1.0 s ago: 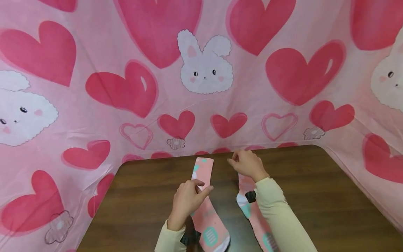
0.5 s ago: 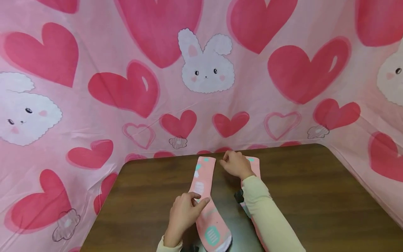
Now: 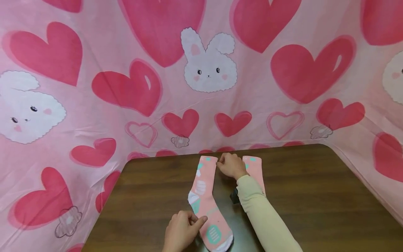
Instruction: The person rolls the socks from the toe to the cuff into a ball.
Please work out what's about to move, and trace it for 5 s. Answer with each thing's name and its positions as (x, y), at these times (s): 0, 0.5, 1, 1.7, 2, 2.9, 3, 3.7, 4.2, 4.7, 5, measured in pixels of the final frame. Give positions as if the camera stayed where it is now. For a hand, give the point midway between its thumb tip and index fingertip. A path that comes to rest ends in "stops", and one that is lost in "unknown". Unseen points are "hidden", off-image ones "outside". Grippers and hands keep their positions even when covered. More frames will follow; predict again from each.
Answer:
pink patterned sock: (205, 202) (205, 202) (205, 200) (204, 200) (204, 199) (207, 195) (208, 195) (219, 195) (229, 195) (238, 198) (242, 198)
left hand: (204, 224) (205, 243) outside (208, 241) (207, 242) (215, 235) (217, 234) (227, 234) (237, 236) (247, 239) (251, 239)
right hand: (218, 164) (214, 165) (214, 160) (213, 161) (211, 160) (212, 149) (213, 148) (226, 145) (236, 144) (243, 145) (247, 146)

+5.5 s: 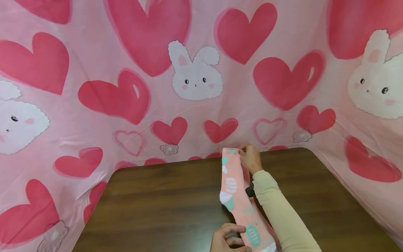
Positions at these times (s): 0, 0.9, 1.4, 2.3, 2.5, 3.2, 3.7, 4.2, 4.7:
pink patterned sock: (237, 199) (247, 200) (247, 202) (246, 203) (247, 203) stops
left hand: (249, 241) (260, 243) (260, 244) (257, 248) (258, 248) (251, 236) (258, 235) (264, 237) (279, 250)
right hand: (241, 151) (250, 154) (250, 160) (248, 163) (248, 163) (251, 166) (271, 187) (285, 213) (295, 233)

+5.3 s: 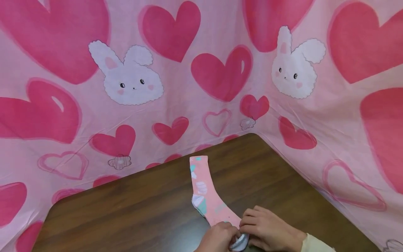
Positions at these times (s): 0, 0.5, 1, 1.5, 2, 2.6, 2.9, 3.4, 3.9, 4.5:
left hand: (237, 246) (237, 242) (231, 246) (233, 238) (229, 235) (230, 241) (228, 242) (227, 243) (226, 249) (223, 237)
right hand: (243, 241) (244, 240) (241, 239) (233, 232) (229, 229) (227, 228) (225, 225) (236, 238) (233, 234) (236, 233)

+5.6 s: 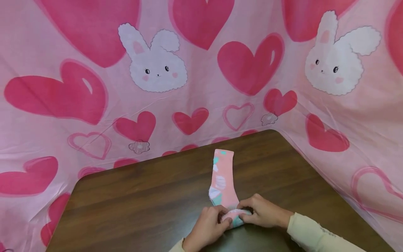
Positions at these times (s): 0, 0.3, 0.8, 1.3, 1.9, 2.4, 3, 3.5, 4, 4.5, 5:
pink patterned sock: (235, 218) (234, 218) (235, 218) (235, 218) (235, 218) (235, 214) (232, 209) (232, 214) stops
left hand: (231, 221) (230, 218) (232, 221) (231, 230) (230, 233) (227, 222) (225, 213) (225, 211) (229, 214) (228, 224) (224, 222)
right hand: (239, 219) (236, 215) (236, 213) (238, 222) (239, 224) (238, 220) (236, 210) (237, 212) (235, 214) (236, 220) (237, 222)

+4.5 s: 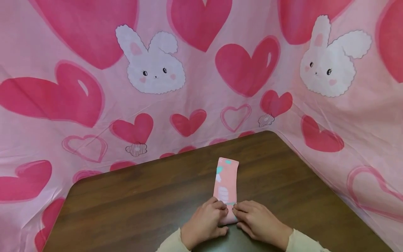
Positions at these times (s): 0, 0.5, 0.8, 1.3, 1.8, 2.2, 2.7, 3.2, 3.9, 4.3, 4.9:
pink patterned sock: (227, 194) (227, 194) (227, 193) (226, 193) (228, 195) (227, 201) (227, 200) (227, 199) (227, 198) (226, 201) (227, 205)
left hand: (227, 225) (222, 223) (223, 219) (225, 218) (225, 214) (227, 210) (228, 216) (225, 229) (223, 219) (223, 218) (221, 212)
right hand: (235, 221) (236, 223) (236, 219) (239, 217) (236, 211) (236, 209) (234, 213) (238, 221) (238, 222) (236, 218) (234, 215)

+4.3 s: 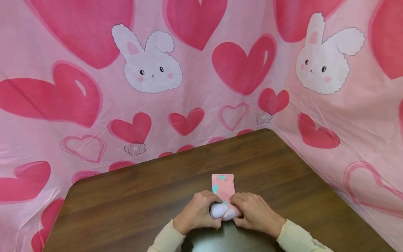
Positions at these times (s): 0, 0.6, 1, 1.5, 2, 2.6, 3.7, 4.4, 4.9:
pink patterned sock: (224, 199) (225, 202) (225, 204) (226, 203) (226, 202) (228, 200) (229, 193) (228, 188) (231, 182)
pink patterned sock: (225, 210) (226, 208) (226, 208) (226, 206) (226, 202) (228, 201) (229, 194) (229, 190) (232, 184)
left hand: (221, 215) (219, 209) (218, 203) (217, 197) (220, 200) (225, 198) (228, 197) (223, 187) (224, 183)
right hand: (234, 215) (232, 212) (231, 207) (231, 202) (231, 197) (233, 195) (232, 196) (235, 179) (235, 179)

